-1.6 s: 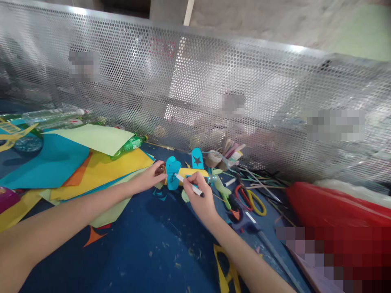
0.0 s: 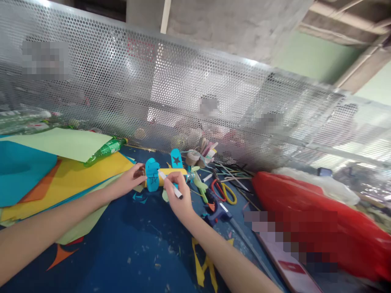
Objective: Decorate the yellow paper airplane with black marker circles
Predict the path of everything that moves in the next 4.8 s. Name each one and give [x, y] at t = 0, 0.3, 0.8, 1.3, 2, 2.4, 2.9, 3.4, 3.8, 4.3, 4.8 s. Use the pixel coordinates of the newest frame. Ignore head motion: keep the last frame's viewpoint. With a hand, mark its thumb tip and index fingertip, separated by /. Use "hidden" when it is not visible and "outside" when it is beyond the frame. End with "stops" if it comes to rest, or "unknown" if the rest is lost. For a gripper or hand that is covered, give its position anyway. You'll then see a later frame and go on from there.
white-barreled black marker: [170, 185] [169, 188] [165, 190] [164, 191] [167, 192] stops
right hand: [166, 180]/[167, 183] [163, 186]/[164, 184] [161, 189]/[161, 187] [160, 189]/[159, 189] [163, 186]/[165, 191] [169, 184]/[173, 191] stops

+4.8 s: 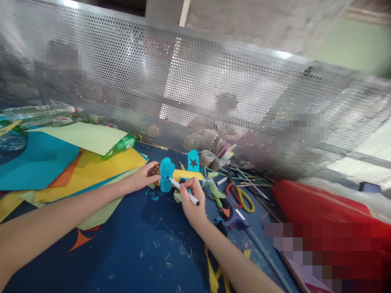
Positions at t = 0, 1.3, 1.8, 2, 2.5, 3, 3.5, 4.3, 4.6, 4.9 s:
right hand: [182, 184]/[186, 192] [173, 191]/[170, 188] [179, 186]/[180, 190] [179, 187]/[181, 191] stops

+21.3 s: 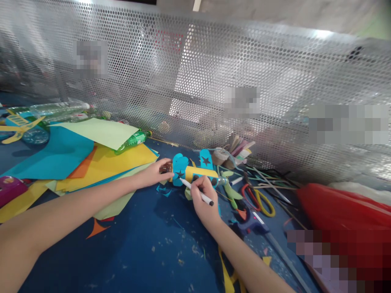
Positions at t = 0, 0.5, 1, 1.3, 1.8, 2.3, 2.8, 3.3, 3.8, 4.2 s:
white-barreled black marker: [197, 191] [197, 191] [197, 191] [197, 190] [204, 188] [200, 189] [200, 189] [200, 189] [196, 197] [180, 207]
right hand: [193, 184]/[196, 191] [194, 184]/[197, 191] [193, 184]/[196, 191] [193, 184]/[196, 191] [201, 179]/[204, 188] [197, 180]/[200, 190] [197, 180]/[200, 190] [197, 180]/[200, 190] [192, 186]/[194, 196] [171, 203]/[169, 204]

